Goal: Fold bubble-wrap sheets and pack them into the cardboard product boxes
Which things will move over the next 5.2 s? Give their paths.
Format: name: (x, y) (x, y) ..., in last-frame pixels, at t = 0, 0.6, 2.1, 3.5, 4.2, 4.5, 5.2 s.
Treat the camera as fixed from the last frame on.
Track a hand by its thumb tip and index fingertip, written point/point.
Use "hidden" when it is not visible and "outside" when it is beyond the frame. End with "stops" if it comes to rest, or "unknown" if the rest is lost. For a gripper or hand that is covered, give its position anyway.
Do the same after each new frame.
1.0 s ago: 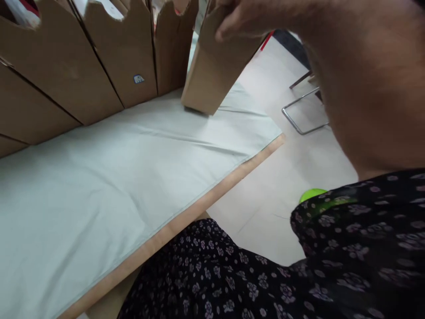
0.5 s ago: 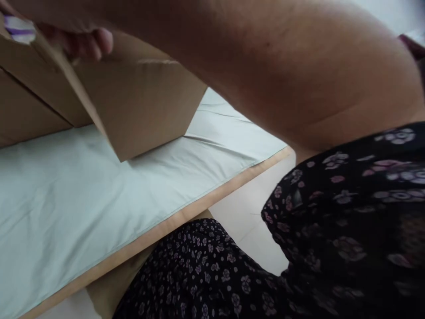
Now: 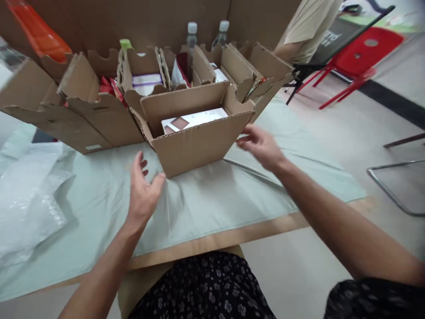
cardboard box with white carton: (194, 131) (194, 131) (196, 121) (181, 125) stops
long bubble-wrap sheet: (30, 191) (30, 191) (30, 191) (179, 205) (164, 185) (175, 197) (170, 198)
left hand: (161, 173)/(145, 153) (166, 177)/(151, 160) (152, 170)/(148, 155) (111, 211)/(133, 212) (163, 211)/(162, 194) (171, 221)/(173, 208) (159, 237)/(159, 211)
right hand: (236, 140)/(233, 130) (225, 169)/(224, 156) (200, 154)/(208, 150) (219, 188)/(213, 182) (205, 172)/(203, 164) (229, 185)/(229, 172) (211, 210)/(203, 193)

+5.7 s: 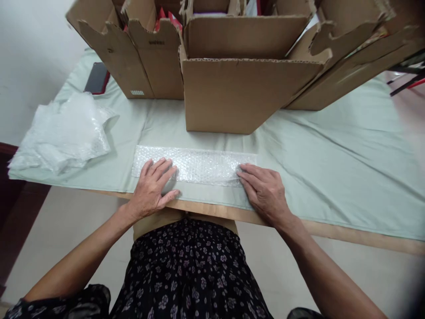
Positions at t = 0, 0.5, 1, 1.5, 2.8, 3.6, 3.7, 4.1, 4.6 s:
long bubble-wrap sheet: (196, 166) (218, 182) (217, 172) (218, 170) (217, 171) (226, 169) (225, 167) stops
left hand: (177, 189)/(178, 167) (170, 162)/(173, 162) (169, 149)/(167, 140) (168, 146)/(160, 128) (193, 185)/(199, 165) (176, 189)/(184, 170) (170, 178)/(176, 169) (177, 159)/(168, 147) (171, 162)/(163, 145)
right hand: (242, 177)/(236, 174) (272, 165)/(268, 167) (266, 142)/(267, 136) (277, 141)/(281, 131) (277, 183)/(266, 171) (296, 180)/(287, 187) (301, 179)/(290, 181) (292, 194)/(291, 165) (281, 173)/(281, 176)

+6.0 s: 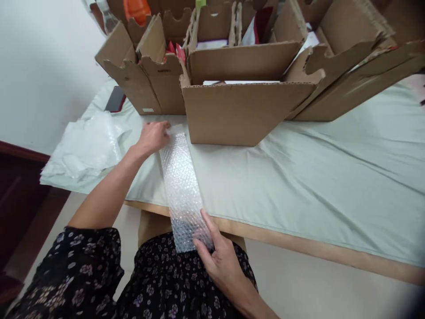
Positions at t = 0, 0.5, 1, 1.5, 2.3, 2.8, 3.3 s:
long bubble-wrap sheet: (183, 188) (181, 189) (176, 166) (175, 167) (177, 174) (177, 177) (179, 178)
left hand: (167, 127)/(168, 126) (168, 218)/(180, 193) (168, 194)/(164, 176) (168, 196)/(164, 178) (168, 199)/(169, 190) (170, 203)/(170, 194) (170, 192)/(170, 182)
right hand: (199, 239)/(196, 209) (199, 238)/(187, 224) (189, 191)/(194, 168) (190, 208)/(180, 196) (193, 199)/(190, 190) (187, 198)/(181, 194) (190, 197)/(184, 190)

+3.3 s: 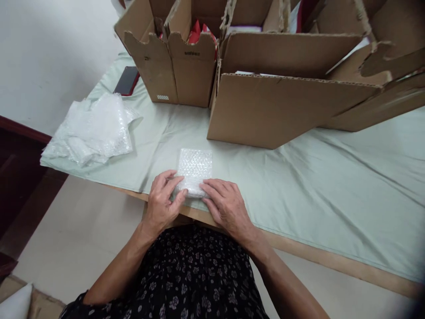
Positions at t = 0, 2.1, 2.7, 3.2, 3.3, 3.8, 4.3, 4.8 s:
cardboard box with white carton: (279, 91) (279, 91) (279, 91) (279, 91) (279, 91) (273, 111) (276, 105) (263, 125)
long bubble-wrap sheet: (195, 175) outside (246, 47) (233, 89) (233, 89) (230, 93) (231, 85) (217, 116)
left hand: (184, 189)/(185, 178) (229, 101)/(256, 76) (226, 98)/(248, 76) (223, 101)/(251, 76) (222, 101)/(248, 65) (231, 114)/(229, 97) (231, 121)/(222, 100) (227, 151)/(216, 135)
right hand: (205, 196)/(199, 188) outside (268, 29)/(253, 54) (245, 79)/(224, 93) (244, 80)/(224, 90) (238, 85)/(230, 94) outside (305, 147)/(304, 134)

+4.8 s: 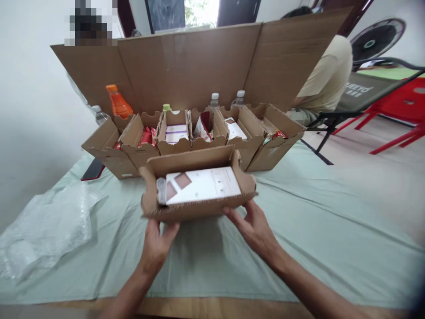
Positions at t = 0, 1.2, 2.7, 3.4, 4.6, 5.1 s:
cardboard box with white carton: (198, 188) (287, 192) (309, 140) (309, 142) (274, 150) (274, 150)
long bubble-wrap sheet: (161, 190) (256, 209) hidden hidden hidden hidden
cardboard box with red snack packets: (274, 137) (274, 137) (274, 137) (274, 137) (273, 139) (362, 235)
left hand: (175, 218)/(167, 203) (295, 275)/(258, 216) (235, 222)/(242, 215) (242, 222)/(249, 216) (239, 217)/(242, 203) (229, 203)/(220, 187)
right hand: (222, 204)/(222, 191) (377, 182)/(324, 163) (304, 165)/(304, 157) (302, 166)/(303, 159) (274, 152)/(270, 148) outside

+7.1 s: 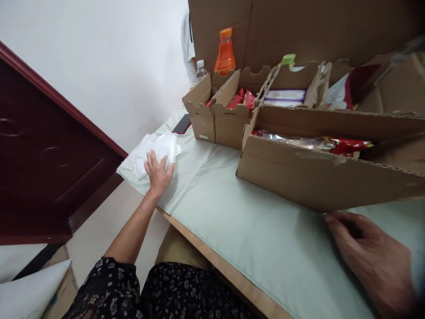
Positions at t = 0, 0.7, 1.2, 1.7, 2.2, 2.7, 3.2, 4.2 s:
short bubble-wrap sheet: (161, 151) (289, 248) (327, 282) (306, 262) (300, 232) (305, 234) (292, 233) (288, 217)
short bubble-wrap sheet: hidden (251, 247) (277, 275) stops
left hand: (171, 164)/(167, 156) outside (254, 226)/(264, 217) (250, 219)/(245, 214) (241, 208)/(239, 188) (240, 209)/(241, 183) (247, 225)/(254, 210) (253, 232)/(265, 223)
right hand: (329, 218)/(332, 220) (332, 221)/(324, 219) (340, 237)/(327, 233) (338, 235)/(325, 232) (393, 234)/(348, 231) (324, 241)/(322, 231) (321, 231)/(317, 215) (310, 233)/(302, 232)

